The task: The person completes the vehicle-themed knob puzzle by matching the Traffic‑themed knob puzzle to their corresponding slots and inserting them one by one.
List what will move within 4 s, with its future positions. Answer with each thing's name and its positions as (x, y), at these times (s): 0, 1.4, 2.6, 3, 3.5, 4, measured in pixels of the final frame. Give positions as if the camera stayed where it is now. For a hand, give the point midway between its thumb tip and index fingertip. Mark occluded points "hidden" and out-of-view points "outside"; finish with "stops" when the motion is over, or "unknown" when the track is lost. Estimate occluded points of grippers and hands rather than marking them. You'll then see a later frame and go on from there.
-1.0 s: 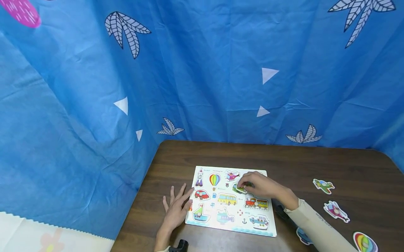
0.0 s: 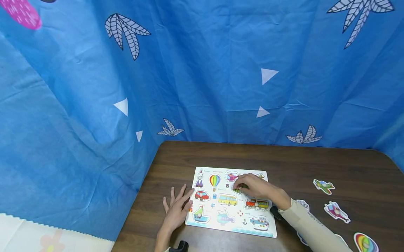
right hand: (236, 192) (236, 190) (306, 180) (321, 185) (324, 189) (322, 188)

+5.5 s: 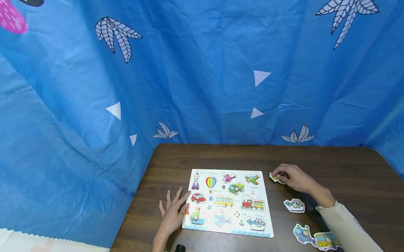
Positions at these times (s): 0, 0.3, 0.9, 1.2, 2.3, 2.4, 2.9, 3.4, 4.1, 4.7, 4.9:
green airplane puzzle piece: (278, 178) (268, 178) (252, 179) stops
right hand: (277, 178) (266, 179) (250, 181) (248, 181) (254, 180) (259, 181) (288, 193) (310, 200) (323, 207) (325, 207) (328, 210)

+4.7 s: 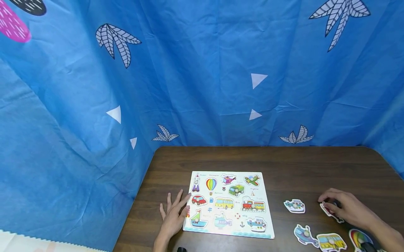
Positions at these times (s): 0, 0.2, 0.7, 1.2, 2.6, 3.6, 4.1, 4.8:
pink helicopter puzzle piece: (331, 211) (332, 211) (331, 210) (313, 198) (260, 177) (229, 178) stops
right hand: (325, 207) (328, 210) (328, 211) (308, 197) (257, 180) (227, 181) (223, 183) (229, 179)

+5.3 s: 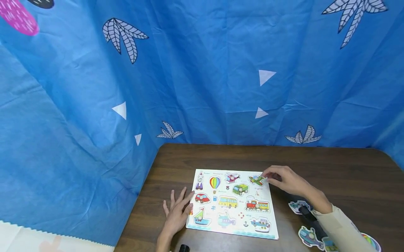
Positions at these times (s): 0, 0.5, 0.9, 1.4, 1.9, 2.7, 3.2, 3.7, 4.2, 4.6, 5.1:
ship puzzle piece: (299, 207) (299, 207) (299, 208) (299, 208) (299, 208) (289, 213) (271, 225) (263, 227) stops
right hand: (265, 181) (295, 198) (301, 208) (299, 211) (298, 210) (287, 216) (269, 229) (262, 233) (258, 232) (257, 232) (263, 228)

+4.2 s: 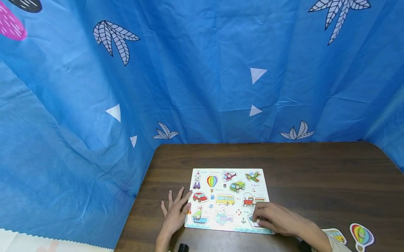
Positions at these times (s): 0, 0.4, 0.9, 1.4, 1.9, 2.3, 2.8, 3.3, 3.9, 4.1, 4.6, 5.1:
blue submarine puzzle piece: (306, 230) (306, 230) (306, 230) (306, 230) (306, 231) (306, 231) (305, 230) (296, 222) (272, 215) (265, 215) (246, 215) (229, 219)
right hand: (256, 227) (255, 227) (261, 223) (288, 225) (300, 233) (302, 235) (304, 234) (295, 227) (271, 220) (262, 219) (242, 217) (227, 222)

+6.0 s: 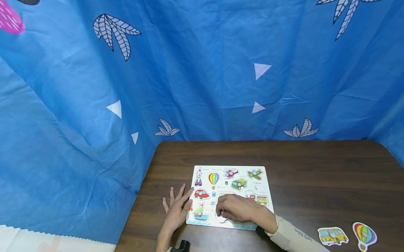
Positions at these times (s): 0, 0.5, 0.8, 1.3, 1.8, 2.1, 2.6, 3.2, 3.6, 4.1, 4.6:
right hand: (219, 218) (223, 219) (222, 216) (222, 211) (222, 214) (222, 215) (236, 212) (298, 215) (323, 233) (329, 244) (326, 237)

